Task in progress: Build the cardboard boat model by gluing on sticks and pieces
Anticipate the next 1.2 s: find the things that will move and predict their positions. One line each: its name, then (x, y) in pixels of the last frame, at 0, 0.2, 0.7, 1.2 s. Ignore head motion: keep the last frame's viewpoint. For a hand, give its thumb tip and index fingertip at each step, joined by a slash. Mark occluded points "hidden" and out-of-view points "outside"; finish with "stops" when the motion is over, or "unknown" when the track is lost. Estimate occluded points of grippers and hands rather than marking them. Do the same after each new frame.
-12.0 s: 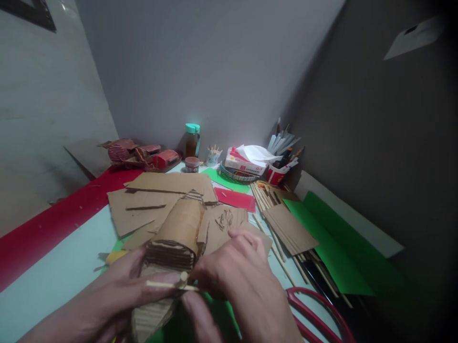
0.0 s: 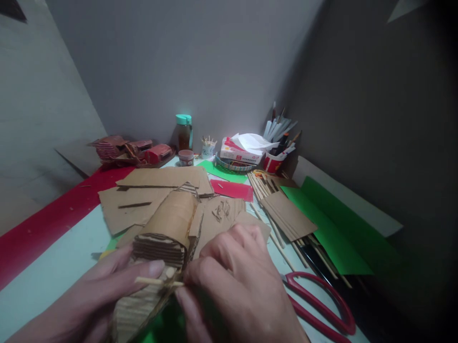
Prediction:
left hand: (160, 259)/(162, 234) (157, 259)/(154, 229) (156, 264)/(149, 242) (159, 259)/(157, 230)

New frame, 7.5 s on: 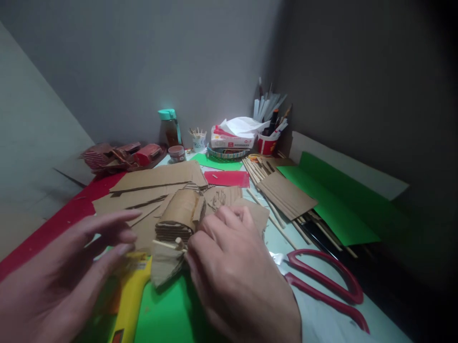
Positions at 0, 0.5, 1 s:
right hand: (192, 247)/(195, 264) (193, 245)/(199, 259) (201, 238)/(200, 248)

